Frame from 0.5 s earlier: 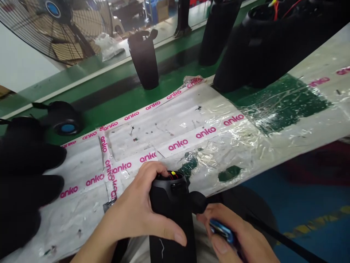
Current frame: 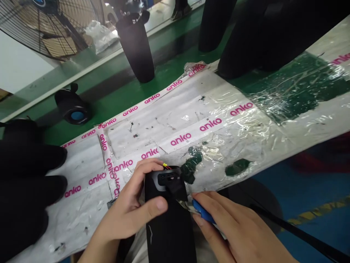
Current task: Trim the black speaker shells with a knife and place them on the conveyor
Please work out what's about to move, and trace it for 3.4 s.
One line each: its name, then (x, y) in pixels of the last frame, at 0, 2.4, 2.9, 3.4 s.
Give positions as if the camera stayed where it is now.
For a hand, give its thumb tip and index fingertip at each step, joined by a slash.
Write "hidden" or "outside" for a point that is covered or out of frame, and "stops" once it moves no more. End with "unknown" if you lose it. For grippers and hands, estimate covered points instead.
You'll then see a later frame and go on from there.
blue utility knife: (201, 211) hidden (206, 201) (207, 204)
black speaker shell: (170, 218) (177, 207) (179, 208) (159, 212)
left hand: (164, 200)/(163, 171) (188, 226)/(179, 176) (189, 222)/(187, 179) (169, 236)/(160, 174)

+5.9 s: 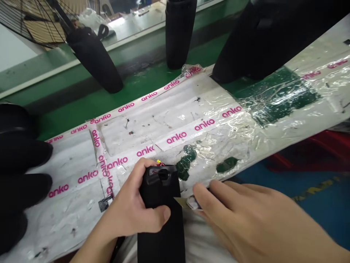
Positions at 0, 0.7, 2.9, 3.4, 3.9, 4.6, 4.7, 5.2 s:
blue utility knife: (194, 203) (215, 205) hidden (231, 184) (212, 202) (189, 191) stops
black speaker shell: (161, 216) (175, 208) (187, 203) (198, 199) (167, 207) (168, 204) stops
left hand: (168, 210)/(160, 172) (180, 207)/(169, 170) (185, 201)/(165, 181) (194, 191)/(176, 161) (170, 198)/(168, 176) (172, 204)/(168, 178) (172, 204)/(167, 178) (172, 203)/(168, 176)
right hand: (226, 211)/(197, 194) (209, 198)/(198, 198) unknown

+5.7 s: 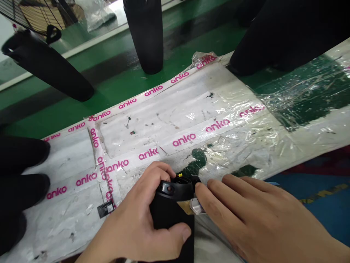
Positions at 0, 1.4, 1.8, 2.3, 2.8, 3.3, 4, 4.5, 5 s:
blue utility knife: (197, 207) hidden (196, 206) (208, 197) (256, 226) (252, 233) (265, 234) (250, 231) (235, 219)
black speaker shell: (172, 221) (176, 219) (178, 219) (176, 221) (164, 215) (194, 204) (209, 204) (195, 211) (191, 214)
left hand: (178, 224)/(173, 191) (184, 214)/(173, 197) (186, 214)/(177, 198) (189, 215)/(181, 200) (181, 209)/(168, 187) (208, 236)/(186, 162) (245, 248)/(213, 189) (200, 221)/(198, 191) (214, 220)/(208, 202)

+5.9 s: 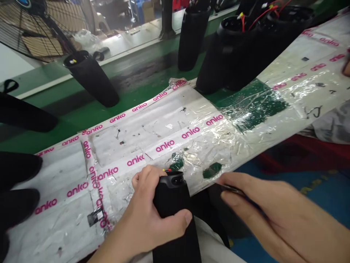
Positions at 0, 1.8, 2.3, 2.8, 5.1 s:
blue utility knife: (235, 191) hidden hidden (184, 197) (180, 203)
black speaker shell: (175, 219) (179, 32) stops
black speaker shell: (93, 78) (58, 88) (120, 213) (161, 210) (162, 218)
left hand: (182, 206)/(171, 183) (64, 76)/(51, 71) (121, 195)/(99, 160) (163, 218)/(153, 173) (161, 212)/(156, 193)

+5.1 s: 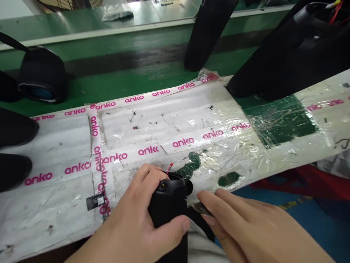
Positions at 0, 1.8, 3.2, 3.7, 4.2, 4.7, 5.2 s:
blue utility knife: (205, 210) hidden (187, 208) (195, 208) (206, 208) (219, 208) (209, 208)
black speaker shell: (168, 216) (183, 229) (169, 220) (188, 236) (185, 228) (183, 219) (187, 214)
left hand: (178, 213)/(174, 192) (183, 242)/(184, 174) (185, 243)/(169, 195) (196, 258)/(188, 216) (190, 227)/(192, 187) (202, 238)/(195, 185) (189, 229)/(202, 182)

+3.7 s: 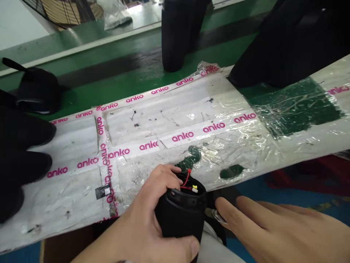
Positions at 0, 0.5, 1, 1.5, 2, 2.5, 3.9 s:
blue utility knife: (191, 197) (200, 196) (211, 195) (203, 196) (201, 190) (234, 184) (236, 210)
black speaker shell: (180, 219) (178, 213) (177, 206) (181, 201) (180, 196) (172, 205) (171, 206)
left hand: (189, 240)/(179, 201) (185, 213)/(185, 176) (197, 224)/(188, 174) (186, 216)/(195, 171) (185, 211)/(188, 178) (179, 207)/(174, 175) (179, 200)/(171, 168)

